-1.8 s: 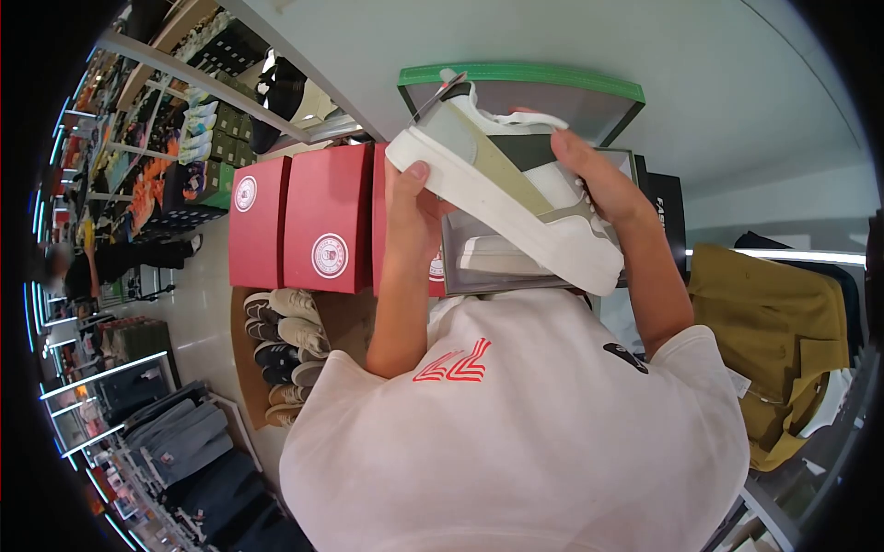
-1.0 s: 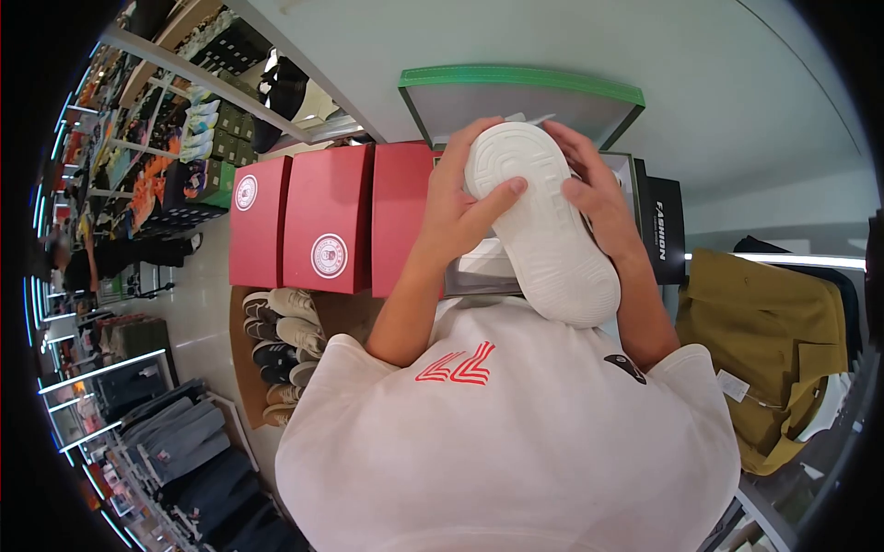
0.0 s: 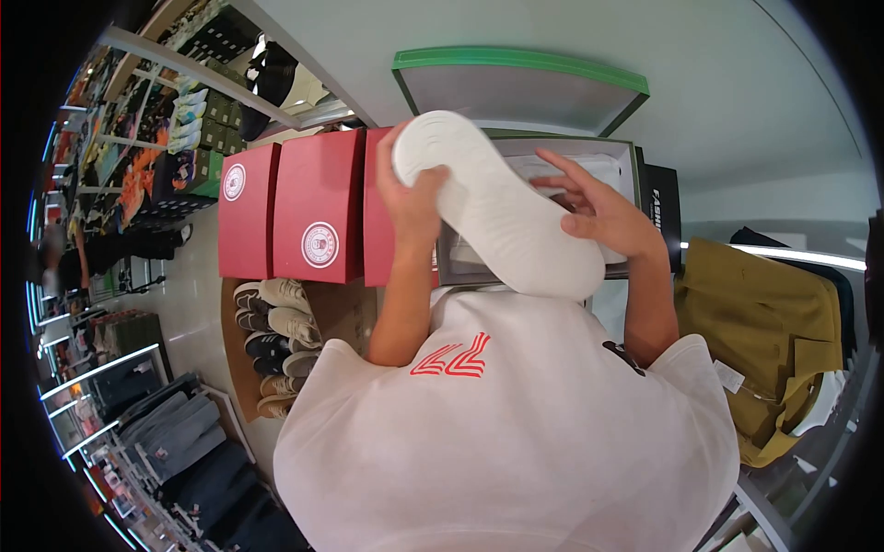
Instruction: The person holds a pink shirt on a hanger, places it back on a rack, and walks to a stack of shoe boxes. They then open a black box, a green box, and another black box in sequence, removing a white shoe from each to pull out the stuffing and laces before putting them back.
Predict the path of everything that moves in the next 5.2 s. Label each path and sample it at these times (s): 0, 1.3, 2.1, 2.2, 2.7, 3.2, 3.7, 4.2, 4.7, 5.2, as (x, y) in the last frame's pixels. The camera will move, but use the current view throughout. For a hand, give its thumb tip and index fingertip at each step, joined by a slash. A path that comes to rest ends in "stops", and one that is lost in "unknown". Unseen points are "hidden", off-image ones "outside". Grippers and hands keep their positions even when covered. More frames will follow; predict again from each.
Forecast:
white and olive sneaker: (497, 210) (504, 209) (516, 214) (517, 214) (487, 202) (466, 190) (554, 222) (565, 219) (575, 211) (579, 215)
left hand: (440, 166)/(411, 125) (529, 251)/(494, 195) (548, 266)/(512, 204) (549, 263)/(509, 199) (466, 254)/(441, 194) (335, 146)/(341, 115) (519, 201)/(461, 95) (533, 175)/(486, 126) (572, 192)/(507, 135) (545, 171)/(491, 134)
right hand: (554, 227)/(540, 152) (490, 260)/(513, 192) (509, 265)/(525, 201) (511, 260)/(530, 196) (518, 273)/(537, 186) (558, 224)/(562, 198) (638, 218)/(581, 143) (583, 192)/(566, 135) (568, 227)/(586, 132) (575, 233)/(591, 134)

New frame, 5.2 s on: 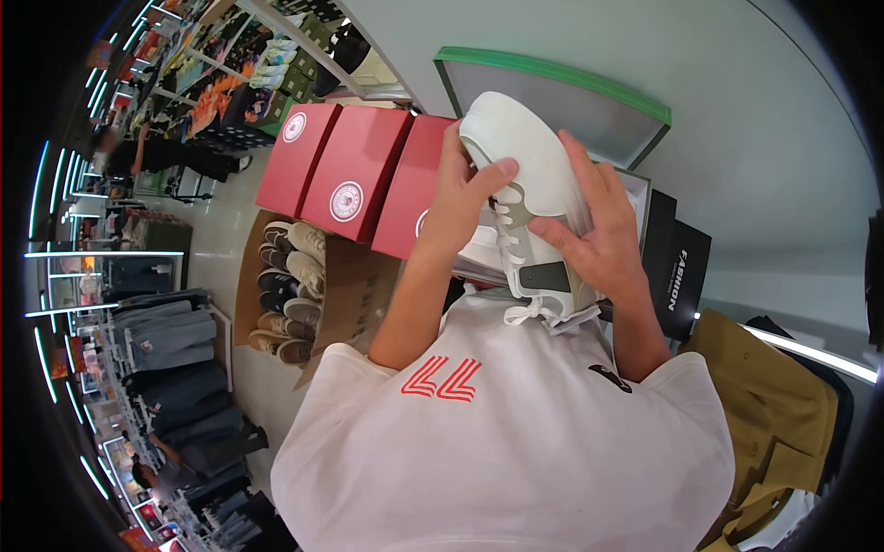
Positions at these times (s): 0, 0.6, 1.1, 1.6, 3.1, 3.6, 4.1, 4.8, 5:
white and olive sneaker: (536, 207) (554, 188) (579, 192) (462, 173) (539, 196) (569, 211) hidden hidden hidden
green FASHION shoe box: (550, 214) (550, 214) (550, 214) (550, 214) (550, 214) (553, 218) (553, 233) stops
left hand: (516, 161)/(486, 125) (490, 167)/(472, 151) (528, 260)/(518, 221) (533, 257)/(522, 237) (519, 241)/(512, 232) (464, 83)/(453, 74) (448, 220)/(446, 202) (441, 221)/(445, 211) (448, 228)/(453, 218)
right hand: (531, 225)/(568, 135) (616, 231)/(650, 163) (632, 209)/(642, 153) (493, 211)/(454, 176) (579, 199)/(578, 175) (683, 166)/(691, 141) (653, 310)/(660, 287) (632, 286)/(646, 256) (631, 307)/(641, 270)

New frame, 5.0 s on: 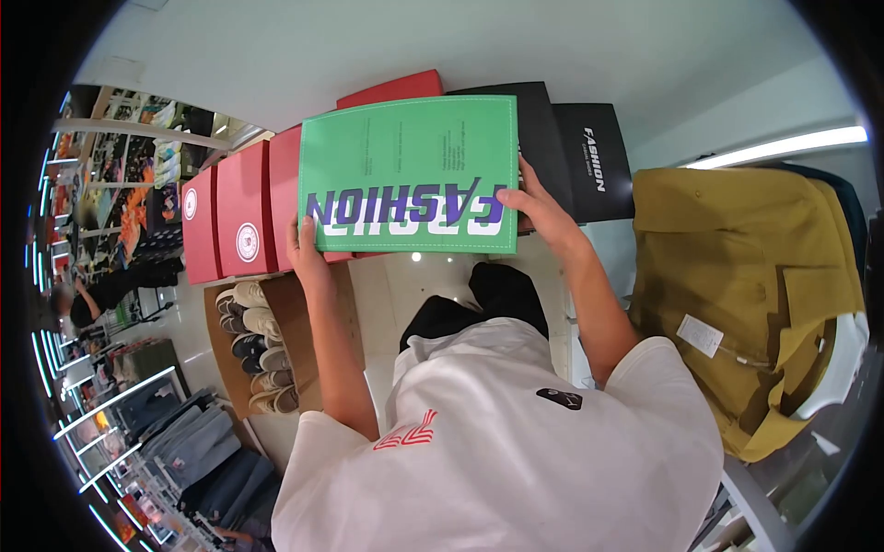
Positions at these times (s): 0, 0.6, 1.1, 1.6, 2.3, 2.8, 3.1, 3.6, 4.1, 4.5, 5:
green FASHION shoe box: (410, 177) (570, 349) (628, 254) (613, 195) (602, 147) stops
black FASHION shoe box: (535, 149) (535, 149) (535, 149) (520, 163) (523, 189) (521, 355) (511, 339) (391, 199) (317, 187) (327, 173) (327, 173)
left hand: (304, 219)/(310, 208) (519, 334)/(480, 289) (539, 268)/(523, 257) (516, 212)/(506, 223) (523, 255)/(516, 252) (478, 415)/(469, 387) (429, 387)/(415, 353) (290, 226)/(306, 229) (216, 178)/(250, 163) (240, 168)/(263, 156) (347, 217)/(333, 195)
right hand: (501, 197)/(515, 159) (611, 394)/(593, 368) (631, 315)/(617, 299) (623, 254)/(612, 246) (566, 249)/(571, 234) (605, 296)/(572, 292) (611, 275)/(585, 273) (511, 188)/(499, 184) (504, 75)/(485, 72) (413, 91)/(426, 68) (384, 190)/(394, 159)

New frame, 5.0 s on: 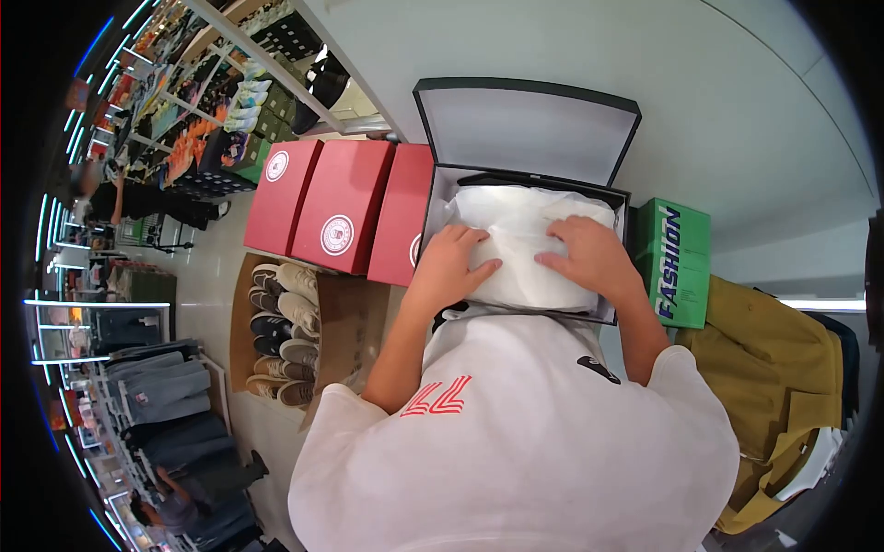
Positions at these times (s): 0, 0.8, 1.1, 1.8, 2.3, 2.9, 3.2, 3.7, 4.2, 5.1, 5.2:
white sneaker with red trim: (525, 273) (524, 269) (525, 269) (546, 219) (520, 217) (326, 230) (437, 238) (475, 229) (505, 226) (517, 220) (515, 220)
translucent white shoe bag: (522, 266) (516, 269) (520, 270) (537, 193) (513, 213) (522, 214) (577, 239) stops
left hand: (495, 264)/(484, 237) (484, 285)/(510, 266) (479, 286)/(494, 275) (392, 184)/(406, 177) (457, 233)/(433, 162) (238, 265)/(218, 211) (334, 196)/(372, 133) (408, 158)/(458, 126) (462, 170)/(457, 147) (502, 200)/(513, 182) (501, 199)/(513, 184)
right hand: (543, 256)/(554, 231) (551, 290)/(547, 288) (576, 300)/(562, 265) (618, 275)/(617, 232) (607, 244)/(605, 207) (615, 250)/(597, 217) (525, 237)/(518, 176) (495, 237)/(494, 190) (514, 184)/(511, 163) (710, 76)/(689, 56) (673, 83)/(649, 54)

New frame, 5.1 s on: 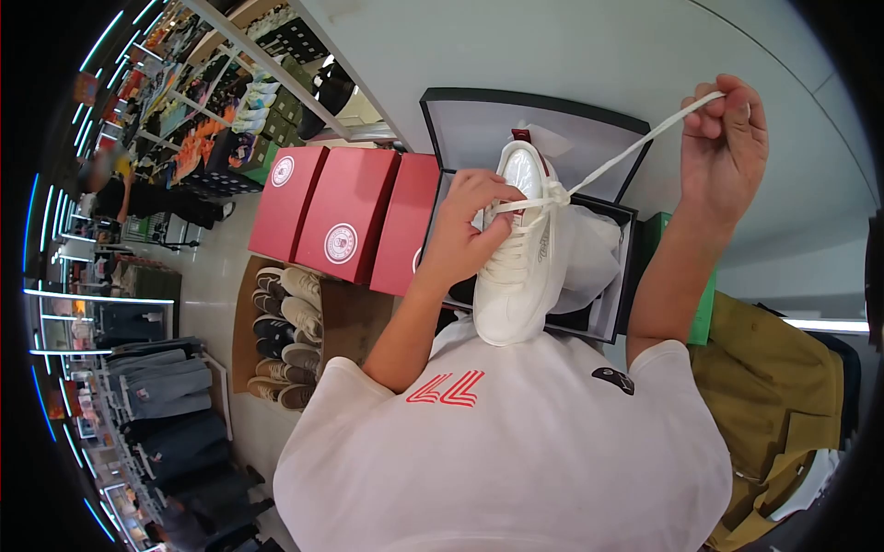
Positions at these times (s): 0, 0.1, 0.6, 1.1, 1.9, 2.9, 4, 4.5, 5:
white sneaker with red trim: (519, 243) (517, 243) (519, 247) (522, 249) (574, 245) (536, 260) stops
left hand: (506, 218)/(517, 200) (505, 217)/(518, 202) (527, 203)/(533, 192) (541, 245)/(526, 208) (495, 215)/(474, 170) (517, 270)/(532, 243) (536, 227)/(530, 231) (506, 247)/(505, 255) (525, 267)/(530, 228)
right hand: (723, 96)/(702, 75) (685, 105)/(661, 72) (563, 208)/(563, 191) (615, 157)/(602, 138) (578, 317)/(561, 318) (555, 265)/(557, 257) (534, 246)/(542, 208) (543, 236)/(546, 225) (549, 270)/(561, 213)

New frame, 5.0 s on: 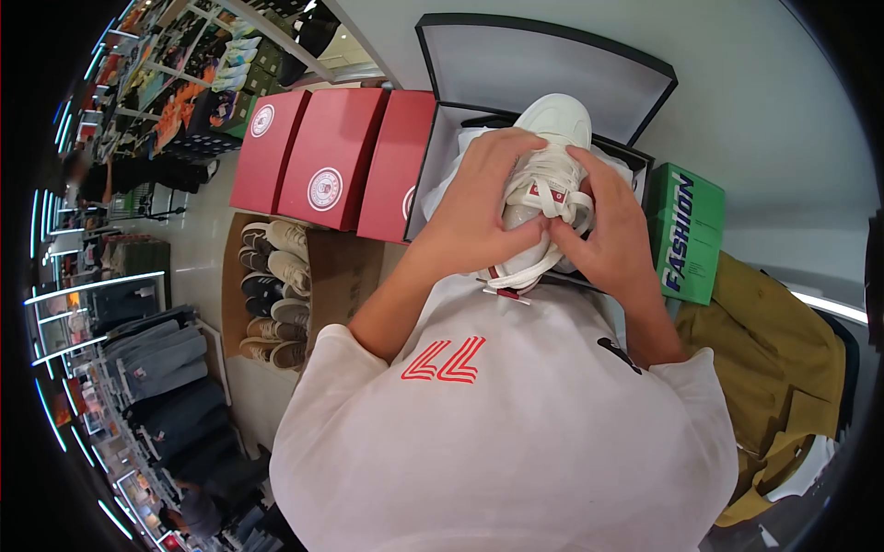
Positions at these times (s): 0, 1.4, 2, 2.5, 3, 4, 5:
white sneaker with red trim: (541, 193) (549, 199) (546, 203) (541, 195) (547, 194) (551, 193) (583, 198)
left hand: (533, 205)/(539, 161) (529, 218)/(550, 195) (587, 135)/(573, 171) (567, 105)/(558, 135) (575, 112)/(574, 133) (556, 164)/(539, 162) (564, 154)/(569, 143)
right hand: (560, 210)/(577, 145) (600, 255)/(600, 207) (653, 77)/(664, 14) (585, 125)/(553, 18) (600, 100)/(590, 85) (596, 149)/(612, 180) (670, 116)/(674, 152)

